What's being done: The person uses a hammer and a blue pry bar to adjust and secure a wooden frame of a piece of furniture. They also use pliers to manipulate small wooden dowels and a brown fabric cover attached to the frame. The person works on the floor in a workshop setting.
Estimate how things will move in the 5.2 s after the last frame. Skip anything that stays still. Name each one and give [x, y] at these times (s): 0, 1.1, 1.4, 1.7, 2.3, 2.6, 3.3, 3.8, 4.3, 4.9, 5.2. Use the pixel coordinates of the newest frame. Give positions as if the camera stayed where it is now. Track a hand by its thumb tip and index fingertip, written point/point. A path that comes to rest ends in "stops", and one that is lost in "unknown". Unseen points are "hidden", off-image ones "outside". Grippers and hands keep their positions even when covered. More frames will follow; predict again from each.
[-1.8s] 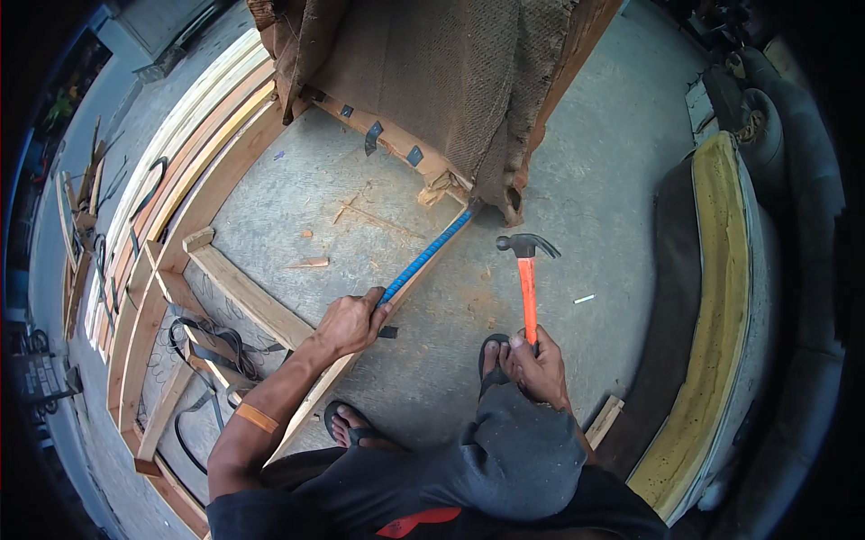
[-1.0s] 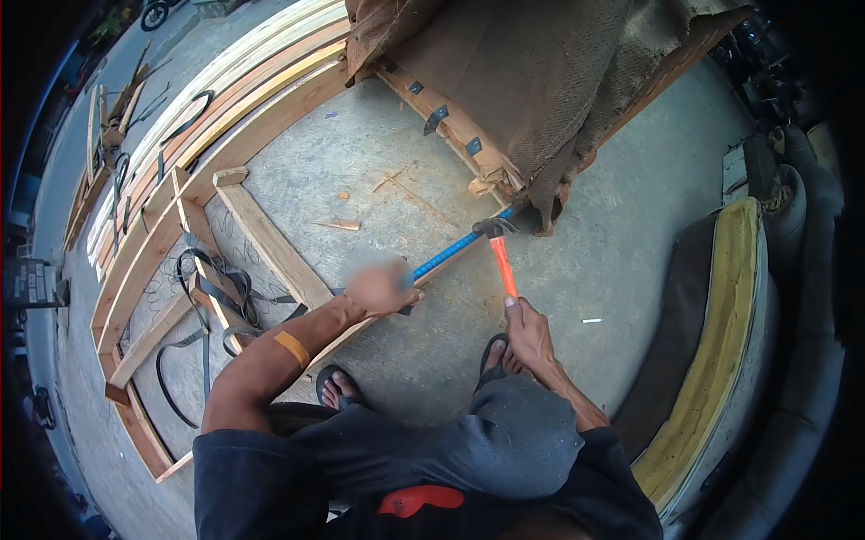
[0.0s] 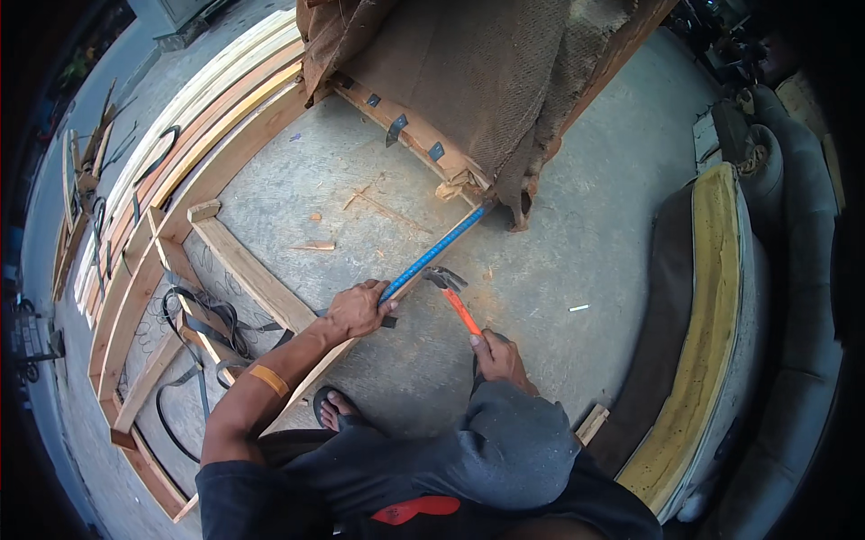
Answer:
claw hammer with orange handle: [462, 312] [517, 264] [518, 263] [503, 283] [500, 287] [534, 307] [487, 303] [486, 302] [467, 317] [505, 308] [505, 308]
blue pry bar: [426, 258] [422, 288] [399, 294] [371, 295] [409, 276] [450, 250] [259, 392] [243, 491] [261, 400] [391, 351] [451, 340]
left hand: [394, 303]/[385, 283] [341, 298]/[318, 293] [342, 306]/[323, 301] [331, 309]/[316, 303] [344, 297]/[325, 293] [350, 282]/[327, 280] [349, 371]/[337, 369] [351, 407]/[347, 395] [314, 372]/[316, 367] [363, 396]/[353, 390] [368, 368]/[362, 360]
right hand: [474, 337]/[478, 342] [506, 278]/[514, 284] [505, 281]/[514, 280] [494, 281]/[508, 282] [498, 309]/[506, 315] [521, 327]/[523, 336] [496, 325]/[506, 313] [515, 308]/[522, 291] [481, 289]/[482, 284] [456, 306]/[461, 305] [448, 318]/[465, 309]

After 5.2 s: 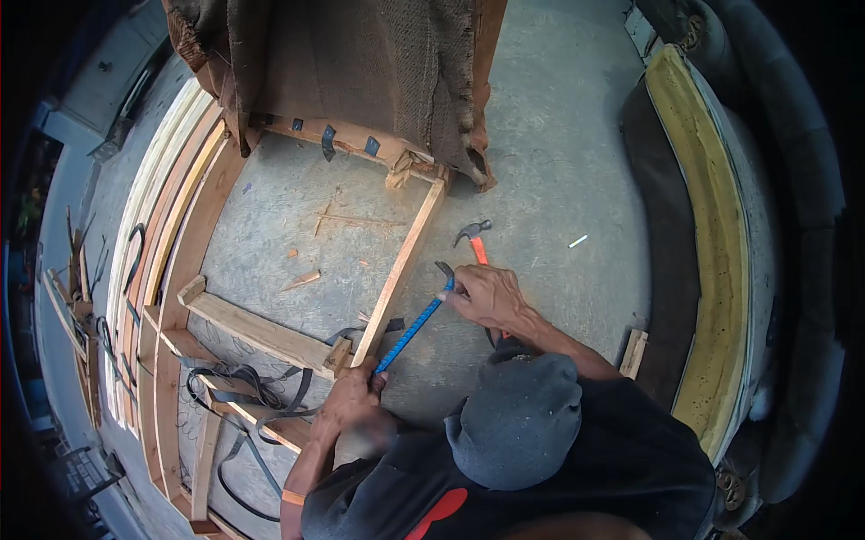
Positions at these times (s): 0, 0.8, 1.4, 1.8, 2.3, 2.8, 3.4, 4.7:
claw hammer with orange handle: [482, 262] [482, 262] [482, 262] [482, 262] [482, 262] [445, 282] hidden [480, 265]
blue pry bar: [408, 335] [523, 219] [517, 218] [518, 215] [497, 223] [363, 267] [308, 278] [308, 278]
left hand: [388, 376]/[381, 371] [397, 295]/[386, 274] [518, 218]/[513, 218] [504, 196]/[509, 202] [503, 213]/[505, 224] [352, 250]/[350, 261] [191, 332]/[185, 346] [198, 336]/[188, 353]
right hand: [446, 300]/[461, 285] [543, 234]/[558, 242] [539, 233]/[554, 241] [554, 238]/[573, 241] [550, 248]/[562, 274] [438, 262]/[437, 257] [62, 401]/[53, 403] [270, 124]/[286, 111]

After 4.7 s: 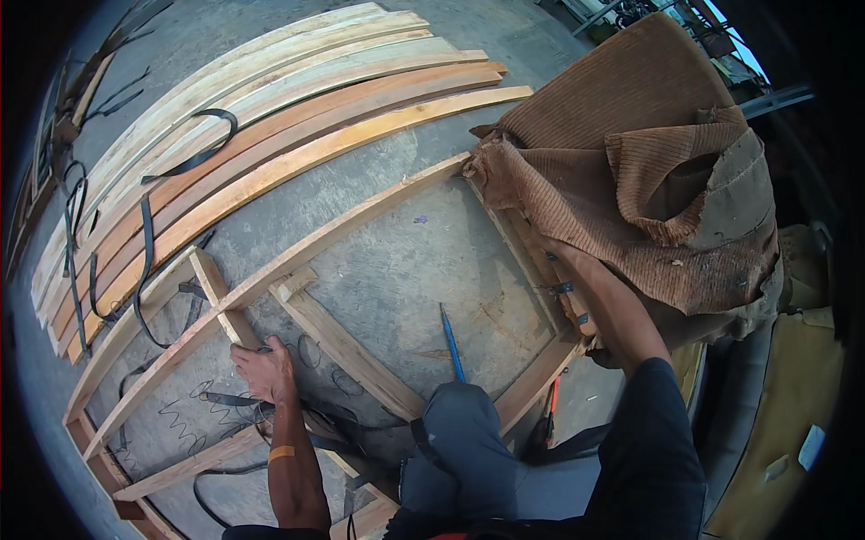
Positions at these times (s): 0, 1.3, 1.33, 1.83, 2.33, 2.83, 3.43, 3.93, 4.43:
pincer pliers with yellow handles: hidden [581, 539] [581, 539] [581, 539] [581, 539] [581, 539] outside outside [600, 475]
left hand: [267, 340]/[235, 348] [332, 288]/[307, 282] [359, 283]/[334, 273] [460, 326]/[450, 304] [442, 339]/[432, 318] [349, 349]/[331, 339] [547, 392]/[544, 371] [571, 473]/[572, 459] [588, 500]/[580, 475]
right hand: [517, 215]/[528, 212] [620, 455]/[632, 444] [620, 468]/[635, 460] [599, 459]/[617, 450] [577, 508]/[573, 503] outside [541, 533]/[538, 536] outside [599, 489]/[601, 481]

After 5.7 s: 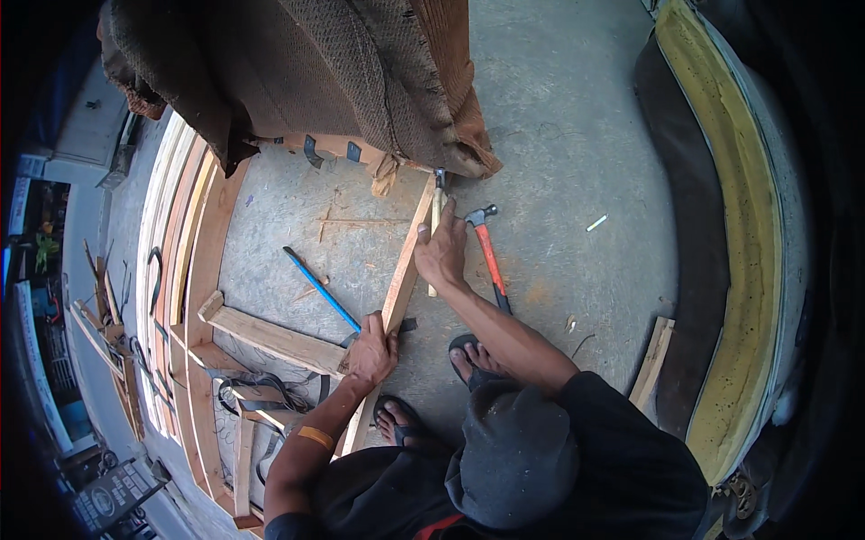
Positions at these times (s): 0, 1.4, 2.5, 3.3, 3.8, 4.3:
pincer pliers with yellow handles: [438, 220] [491, 204] [436, 226] [432, 221] [450, 216] [466, 197]
left hand: [391, 333]/[381, 318] [394, 333]/[383, 319] [397, 334]/[385, 318] [399, 332]/[389, 319] [403, 332]/[395, 316] [404, 321]/[393, 306]
right hand: [423, 228]/[456, 200] [473, 207]/[484, 210] [437, 205]/[422, 205] [433, 187]/[412, 198] [428, 200]/[434, 211] [444, 197]/[448, 200]

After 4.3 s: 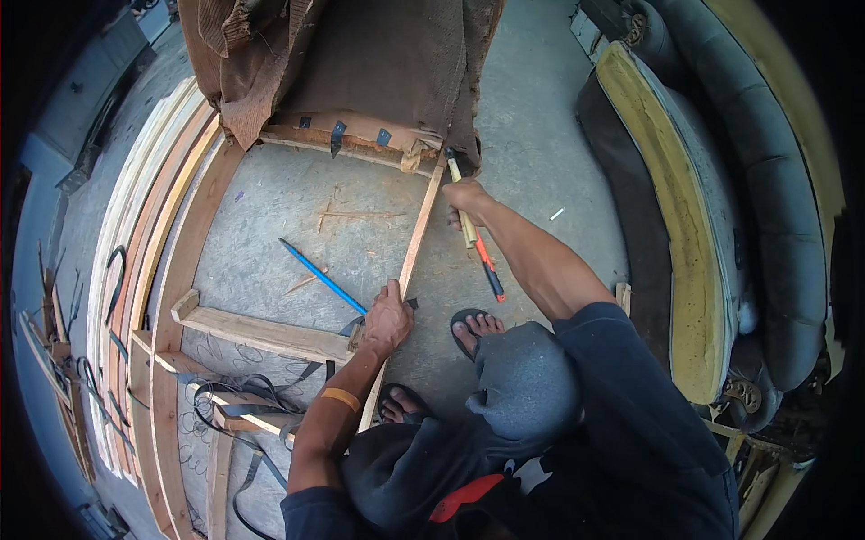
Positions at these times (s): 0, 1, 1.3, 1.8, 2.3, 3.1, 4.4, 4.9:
pincer pliers with yellow handles: [459, 193] [459, 203] [463, 200] [455, 201] [420, 197] [405, 201] [412, 205] [476, 203]
right hand: [445, 190]/[445, 195] [455, 185]/[438, 196] [459, 178]/[438, 192] [447, 177]/[437, 190] [415, 179]/[412, 185] [400, 185]/[396, 189] [406, 187]/[405, 194] [458, 202]/[467, 208]

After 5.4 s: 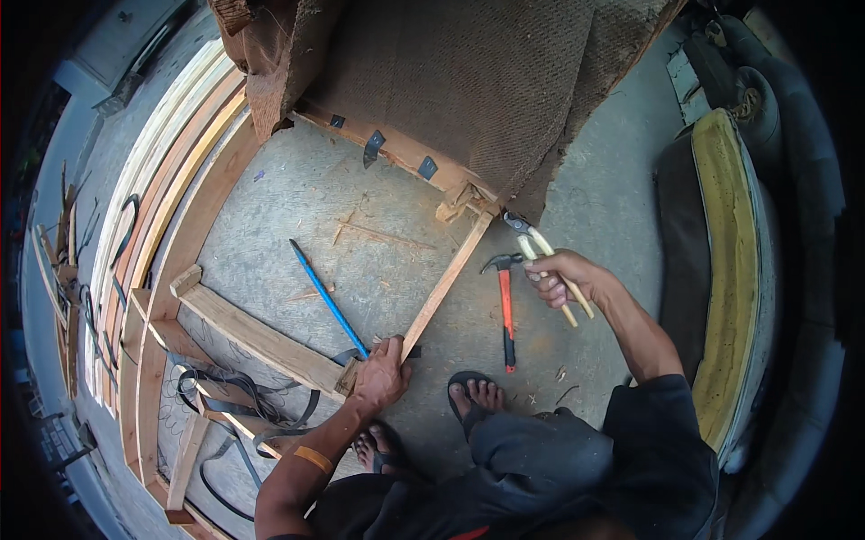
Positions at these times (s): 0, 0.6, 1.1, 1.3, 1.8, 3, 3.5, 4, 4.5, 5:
pincer pliers with yellow handles: [543, 263] [505, 268] [452, 255] [551, 258] [455, 265] [608, 261] [497, 274] [497, 270] [432, 234] [508, 268]
right hand: [525, 263]/[536, 269] [482, 267]/[491, 276] [446, 228]/[445, 237] [532, 264]/[545, 269] [446, 236]/[446, 250] [598, 257]/[590, 260] [495, 263]/[472, 263] [482, 252]/[478, 262] [437, 206]/[429, 213] [487, 259]/[495, 269]

